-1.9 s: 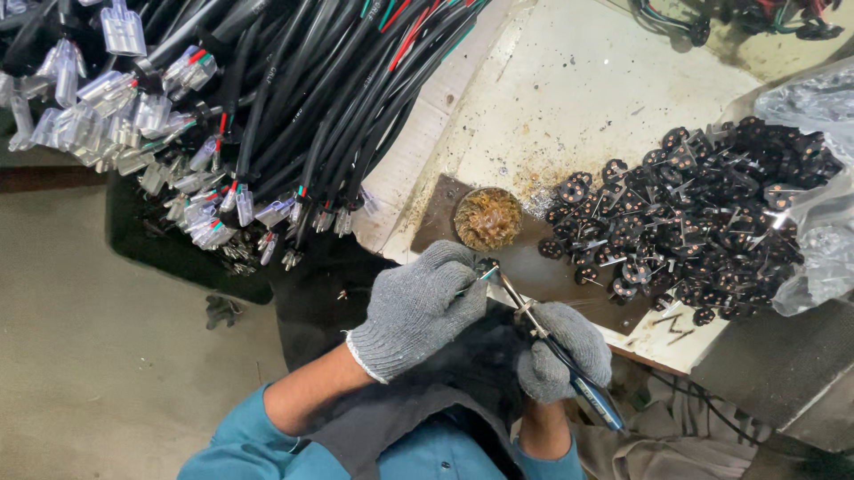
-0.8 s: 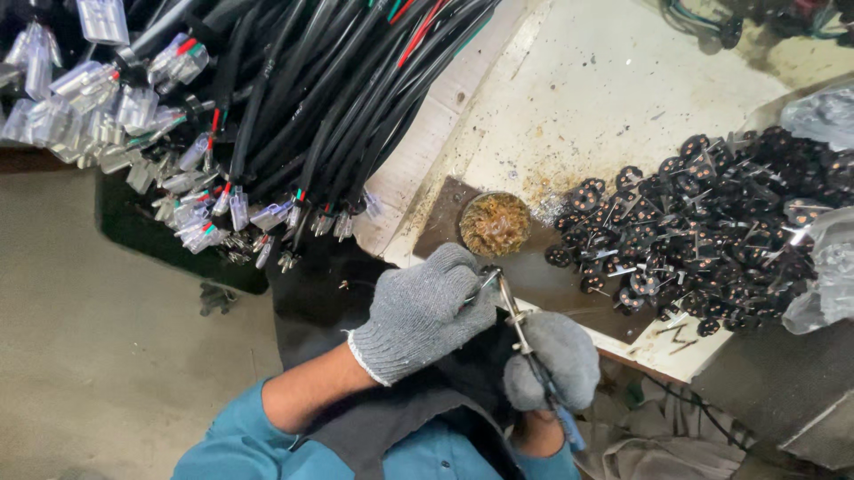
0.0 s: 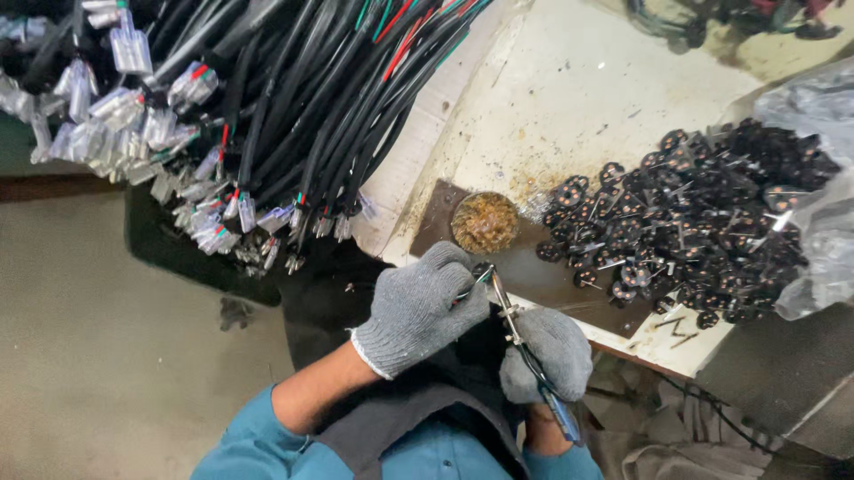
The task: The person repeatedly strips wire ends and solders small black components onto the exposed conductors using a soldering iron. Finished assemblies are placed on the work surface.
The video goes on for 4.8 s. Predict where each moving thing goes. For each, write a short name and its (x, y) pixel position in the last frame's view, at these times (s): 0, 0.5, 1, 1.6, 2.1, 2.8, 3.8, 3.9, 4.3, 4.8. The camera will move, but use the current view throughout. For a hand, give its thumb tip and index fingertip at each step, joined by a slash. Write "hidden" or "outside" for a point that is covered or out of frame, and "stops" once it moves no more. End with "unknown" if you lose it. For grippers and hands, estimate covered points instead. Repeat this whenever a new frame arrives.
blue-handled soldering iron: (532, 363) (621, 353) (587, 338) (569, 342) (638, 380) (568, 348) (649, 381) (589, 327) (586, 333) (585, 351)
right hand: (521, 333)/(526, 320) (596, 340)/(614, 313) (583, 325)/(579, 320) (551, 323)/(551, 299) (627, 351)/(649, 330) (550, 330)/(546, 306) (589, 290)/(608, 287) (603, 310)/(626, 312) (575, 316)/(583, 294) (572, 364)/(594, 325)

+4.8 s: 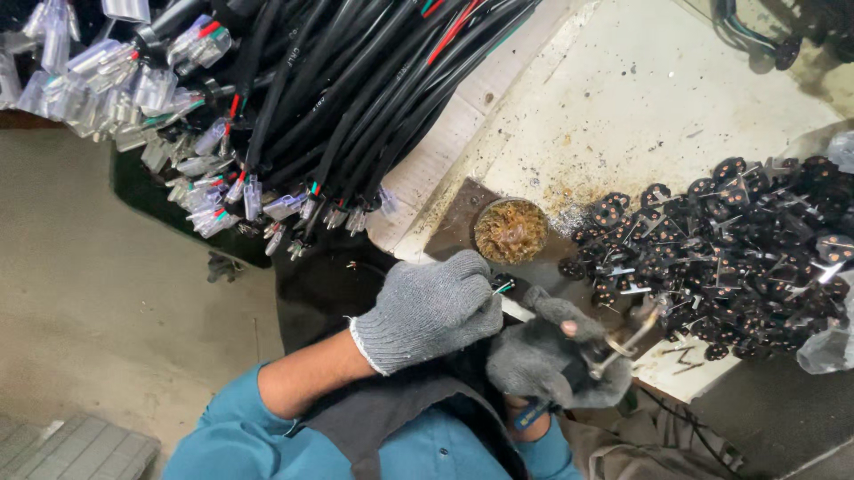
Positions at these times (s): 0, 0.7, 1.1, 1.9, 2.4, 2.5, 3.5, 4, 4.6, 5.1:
blue-handled soldering iron: (591, 369) (604, 411) (526, 350) (572, 340) (593, 322) (597, 321) (521, 315) (531, 318) (547, 365) (535, 368)
black cable with round black component: (500, 287) (502, 271) (493, 297) (498, 328) (476, 272) (477, 264) (484, 270) stops
left hand: (499, 307)/(474, 302) (500, 280)/(481, 275) (475, 325)/(483, 304) (484, 351)/(483, 335) (472, 272)/(462, 268) (474, 266)/(461, 263) (477, 281)/(485, 265) (486, 291)/(471, 277) stops
right hand: (576, 381)/(603, 344) (561, 373)/(596, 338) (516, 339)/(514, 312) (506, 336)/(568, 313) (541, 299)/(597, 308) (542, 299)/(600, 310) (480, 283)/(506, 277) (496, 282)/(510, 285) (520, 335)/(525, 316) (522, 349)/(528, 330)

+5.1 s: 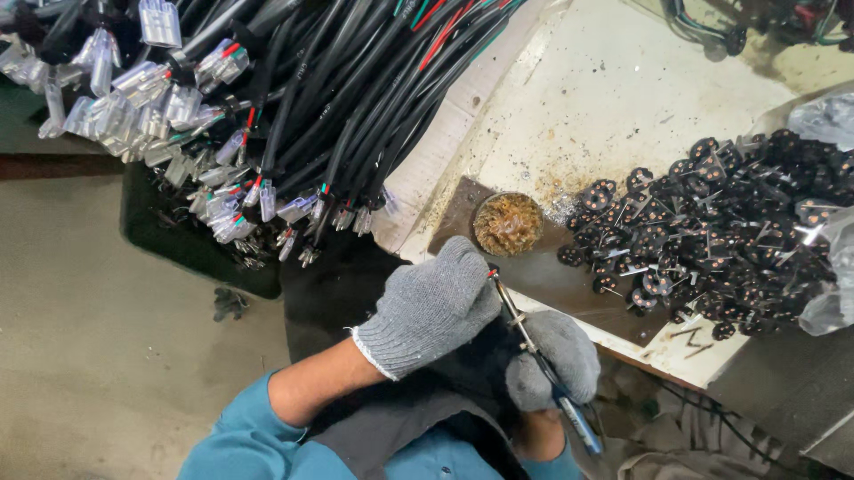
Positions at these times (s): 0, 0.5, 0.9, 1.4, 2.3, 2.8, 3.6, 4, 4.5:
blue-handled soldering iron: (544, 365) (555, 358) (561, 356) (553, 357) (552, 350) (570, 349) (647, 337) (554, 295) (518, 303)
black cable with round black component: (490, 272) (492, 271) (493, 274) (494, 272) (489, 270) (494, 265) (492, 267) (467, 257) (473, 255)
left hand: (493, 292)/(473, 282) (497, 294)/(480, 279) (499, 295)/(477, 281) (497, 295)/(481, 277) (491, 279)/(471, 276) (497, 283)/(476, 271) (491, 276)/(476, 271) (469, 266)/(457, 258) (476, 265)/(463, 257)
right hand: (529, 347)/(533, 328) (532, 336)/(535, 320) (545, 333)/(548, 315) (526, 343)/(533, 322) (537, 331)/(535, 308) (565, 335)/(563, 308) (603, 331)/(613, 316) (535, 279)/(552, 269) (516, 304)/(518, 266)

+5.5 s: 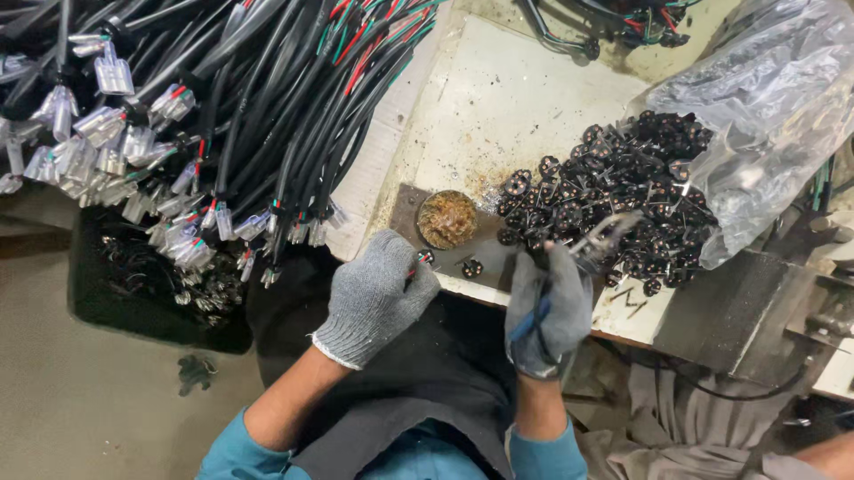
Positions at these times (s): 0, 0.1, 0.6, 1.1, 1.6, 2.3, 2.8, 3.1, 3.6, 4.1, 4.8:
blue-handled soldering iron: (563, 273) (560, 278) (551, 276) (533, 272) (527, 304) (544, 279) (514, 268) (524, 266) (503, 297) (493, 283) (527, 290)
black cable with round black component: (420, 263) (421, 262) (419, 261) (418, 261) (416, 264) (416, 262) (414, 261) (419, 260) (389, 321) outside outside
small round black component: (508, 236) (503, 245) (488, 255) (488, 255) (488, 255) (510, 266) (485, 255) (488, 259) (494, 267) hidden hidden
left hand: (425, 268)/(408, 269) (425, 267)/(408, 268) (424, 269)/(408, 270) (425, 267)/(408, 265) (428, 268)/(410, 266) (427, 269)/(410, 267) (426, 265)/(411, 262) (423, 264)/(408, 268) (372, 327)/(382, 302) outside (254, 94)/(223, 83)
right hand: (527, 270)/(547, 264) (536, 266)/(555, 262) (521, 264)/(543, 258) (515, 271)/(520, 262) (504, 275)/(512, 272) (509, 274)/(528, 268) (490, 266)/(498, 255) (495, 268)/(502, 258) (486, 281)/(489, 271) (488, 280)/(491, 264) (543, 295)/(565, 281)

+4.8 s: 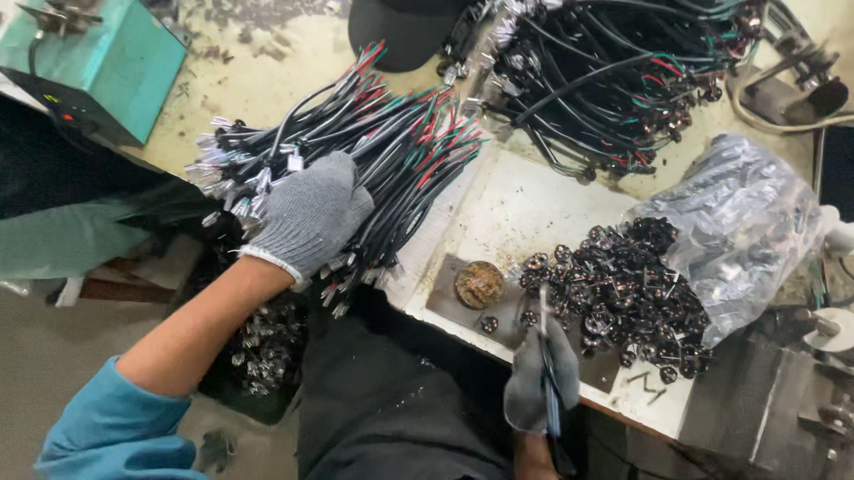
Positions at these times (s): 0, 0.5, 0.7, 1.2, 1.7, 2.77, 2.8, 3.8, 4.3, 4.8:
blue-handled soldering iron: (548, 367) (555, 362) (564, 379) (541, 395) (544, 397) (534, 402) (536, 401) (519, 365) (566, 422) (533, 430)
black cable with red and green wires: hidden (371, 214) (466, 386) (477, 388) (490, 393) (468, 392) (472, 389) (464, 329) (388, 356) (391, 356)
left hand: (361, 194)/(344, 187) (384, 214)/(370, 202) (447, 372)/(454, 356) (465, 402)/(466, 393) (481, 389)/(481, 405) (476, 410)/(462, 406) (475, 405)/(463, 394) (466, 323)/(455, 325) (477, 351)/(468, 342) (481, 358)/(472, 350)
right hand: (563, 374)/(583, 361) (535, 362)/(556, 342) (524, 387)/(559, 361) (511, 396)/(526, 383) (514, 397)/(537, 376) (495, 393)/(525, 378) (496, 392)/(522, 377) (496, 357)/(507, 344) (551, 405)/(550, 388) (516, 418)/(526, 404)

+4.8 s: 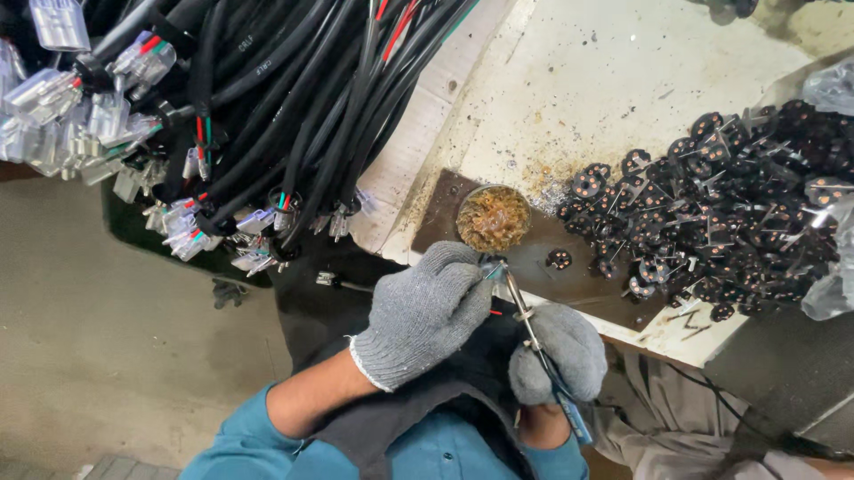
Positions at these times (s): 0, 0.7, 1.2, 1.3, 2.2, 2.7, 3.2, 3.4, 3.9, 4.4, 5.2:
blue-handled soldering iron: (544, 357) (525, 361) (582, 351) (611, 347) (547, 364) (560, 354) (591, 329) (622, 342) (585, 322) (580, 336) (624, 394)
black cable with red and green wires: (368, 289) (369, 272) (369, 270) (368, 271) (367, 274) (366, 272) stops
right hand: (526, 347)/(538, 323) (526, 335)/(524, 323) (559, 350)/(557, 318) (584, 351)/(576, 316) (532, 335)/(533, 320) (541, 326)/(539, 311) (567, 315)/(563, 297) (612, 329)/(619, 316) (580, 355)/(615, 308) (590, 342)/(574, 301) (581, 349)/(575, 306)

